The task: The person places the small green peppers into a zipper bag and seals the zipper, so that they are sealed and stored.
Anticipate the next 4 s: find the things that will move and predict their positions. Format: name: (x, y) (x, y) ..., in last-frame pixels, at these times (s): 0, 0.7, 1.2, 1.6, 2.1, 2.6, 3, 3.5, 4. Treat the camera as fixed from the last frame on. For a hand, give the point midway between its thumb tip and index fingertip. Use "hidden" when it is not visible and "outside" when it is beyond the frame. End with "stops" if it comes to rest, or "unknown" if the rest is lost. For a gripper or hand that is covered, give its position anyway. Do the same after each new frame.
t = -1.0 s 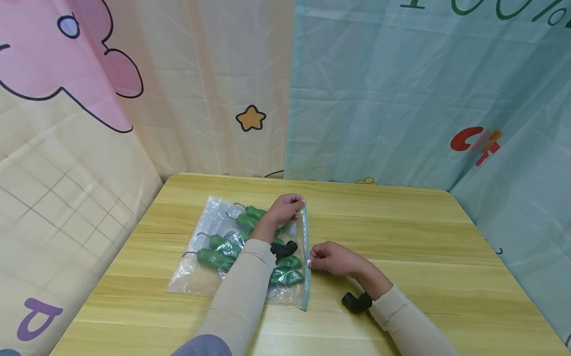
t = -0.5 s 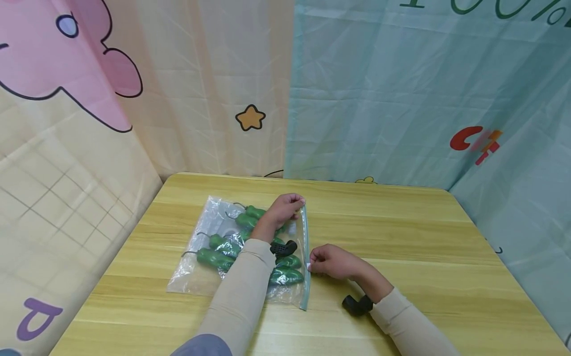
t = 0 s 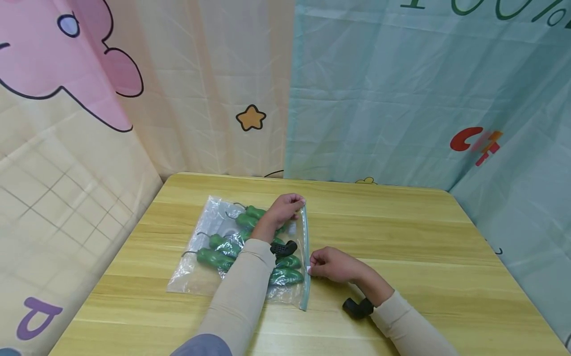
right hand: (309, 274) (309, 280) (309, 283) (309, 286) (309, 290) (310, 293) (311, 295) (314, 300) (314, 301)

